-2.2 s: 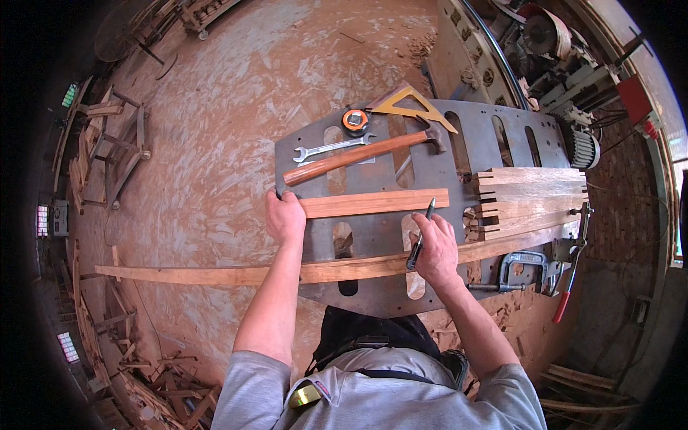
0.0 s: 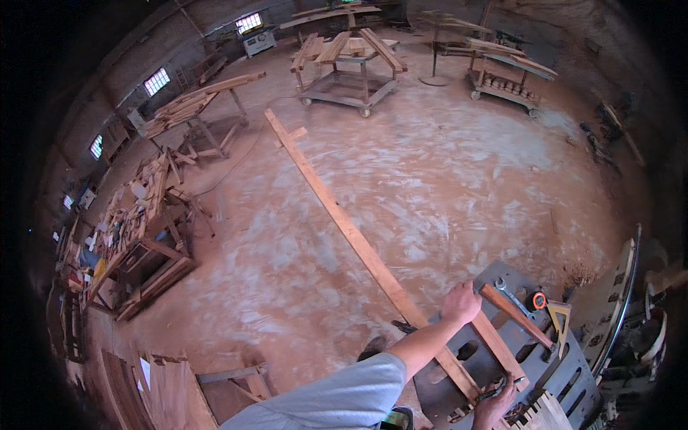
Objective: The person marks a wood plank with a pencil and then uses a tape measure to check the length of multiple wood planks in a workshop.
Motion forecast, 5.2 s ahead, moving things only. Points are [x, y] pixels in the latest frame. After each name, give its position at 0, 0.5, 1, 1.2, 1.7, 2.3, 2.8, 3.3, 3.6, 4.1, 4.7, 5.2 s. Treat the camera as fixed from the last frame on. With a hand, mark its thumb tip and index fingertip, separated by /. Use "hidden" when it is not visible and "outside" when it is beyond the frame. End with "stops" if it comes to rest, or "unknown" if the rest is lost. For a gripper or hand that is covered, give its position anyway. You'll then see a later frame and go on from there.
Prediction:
left hand: [475, 295]/[469, 284] [481, 292]/[467, 281] [469, 281]/[476, 278] [467, 279]/[479, 276] [175, 429]/outside outside [446, 383]/[442, 378] [452, 361]/[453, 356] [468, 297]/[463, 284] [465, 287]/[454, 282] stops
right hand: [493, 389]/[512, 375] [500, 382]/[505, 381] [511, 383]/[508, 381] [511, 379]/[506, 379] [493, 389]/[513, 375] [493, 389]/[511, 376] [490, 384]/[507, 375] [486, 386]/[504, 377] [486, 386]/[503, 377] [482, 388]/[501, 377] stops

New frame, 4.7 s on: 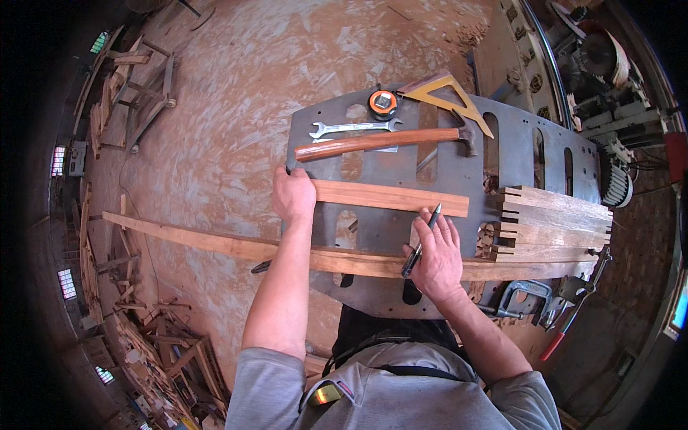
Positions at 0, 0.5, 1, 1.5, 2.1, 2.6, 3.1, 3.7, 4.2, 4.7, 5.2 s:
black marking pen: [421, 241] [421, 243] [418, 256] [418, 256] [411, 252] [410, 247] [420, 189] [394, 167] [438, 227] [409, 257] [388, 252]
left hand: [293, 169]/[288, 170] [293, 170]/[287, 168] [290, 170]/[284, 167] [291, 169]/[284, 167] [286, 170]/[279, 170] [282, 173]/[273, 173] [290, 170]/[283, 170] stops
right hand: [411, 249]/[419, 221] [411, 250]/[420, 221] [414, 253]/[413, 234] [411, 256]/[415, 234] [414, 256]/[414, 231] [412, 256]/[412, 229] [427, 188]/[425, 175] [404, 173]/[407, 166] [419, 224]/[424, 214] [396, 256]/[398, 240] [380, 251]/[380, 234]

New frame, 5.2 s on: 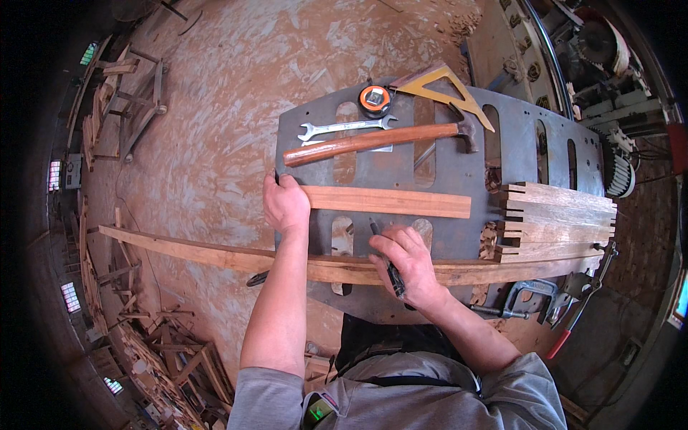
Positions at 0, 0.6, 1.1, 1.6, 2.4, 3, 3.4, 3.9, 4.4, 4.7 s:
black marking pen: [387, 259] [392, 262] [389, 253] [387, 250] [374, 249] [374, 235] stops
right hand: [378, 259]/[377, 242] [373, 258]/[375, 244] [373, 253]/[373, 235] [373, 252]/[374, 232] [361, 249]/[359, 228] [363, 235]/[362, 220] [363, 233]/[364, 219] stops

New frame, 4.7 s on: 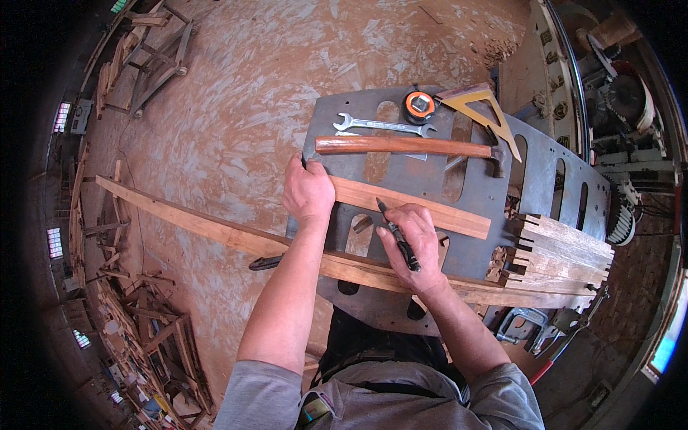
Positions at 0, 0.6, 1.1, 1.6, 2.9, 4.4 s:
black marking pen: [398, 234] [397, 234] [413, 227] [412, 177] hidden hidden
left hand: [310, 162]/[298, 157] [311, 162]/[300, 158] [310, 162]/[303, 159] [309, 161]/[301, 156] [275, 367]/[273, 360] [290, 406]/[297, 403]
right hand: [385, 232]/[389, 216] [384, 231]/[390, 216] [405, 218]/[409, 206] [424, 179]/[423, 175] [343, 323]/[346, 320] [229, 308]/[231, 301]

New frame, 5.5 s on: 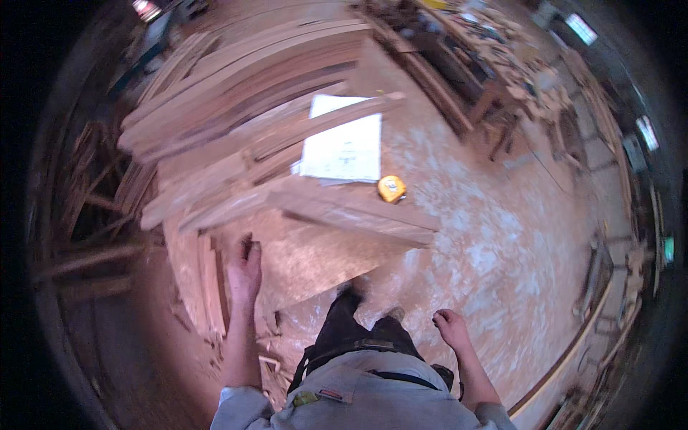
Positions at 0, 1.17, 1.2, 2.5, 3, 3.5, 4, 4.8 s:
yellow tape measure: [391, 189] hidden hidden [460, 321] [450, 291] [441, 306] [479, 309] [489, 273]
left hand: [259, 245]/[254, 234] [375, 186]/[373, 183] [378, 182]/[376, 180] [456, 320]/[452, 311] [440, 314]/[448, 286] [429, 322]/[436, 306] [346, 259]/[351, 249] [261, 197]/[261, 191]
right hand: [436, 317]/[436, 317] [433, 350]/[430, 350] [435, 349]/[432, 348] [450, 331]/[455, 305] [471, 285]/[443, 284] [428, 323]/[425, 287] [463, 316]/[460, 306] [474, 256]/[478, 258]

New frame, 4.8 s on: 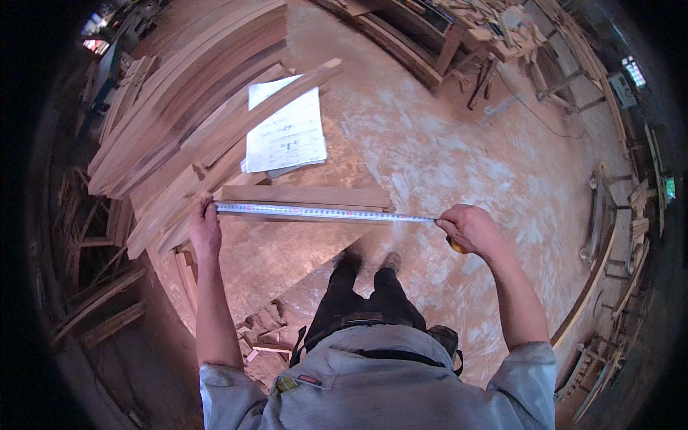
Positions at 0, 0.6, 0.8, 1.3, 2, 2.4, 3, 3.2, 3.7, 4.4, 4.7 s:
yellow tape measure: [458, 243] [454, 243] [456, 244] [456, 266] [457, 272] [459, 251] [451, 243] [449, 243] [400, 263] [343, 297] [349, 297]
short wooden plank: [303, 212] [303, 212] [303, 212] [297, 216] [254, 279] stops
short wooden plank: [302, 218] [302, 218] [302, 218] [302, 218] [302, 218] [302, 218] [302, 218] [302, 218] [305, 218] [265, 267] [261, 274]
left hand: [209, 207]/[210, 199] [207, 207]/[208, 200] [215, 212]/[197, 201] [281, 223]/[275, 199] [242, 280]/[243, 268] [233, 252]/[226, 239] [224, 217]/[223, 213] [222, 215]/[223, 212] [227, 212]/[229, 209] [210, 251]/[195, 253] [203, 260]/[196, 263]
right hand: [439, 223]/[446, 225] [437, 224]/[445, 225] [441, 221]/[446, 224] [452, 238]/[448, 245] [443, 254]/[447, 255] [441, 233]/[447, 235] [435, 225]/[443, 227] [434, 226]/[442, 228] [400, 236]/[391, 238] [329, 283]/[327, 283] [331, 284]/[334, 284]

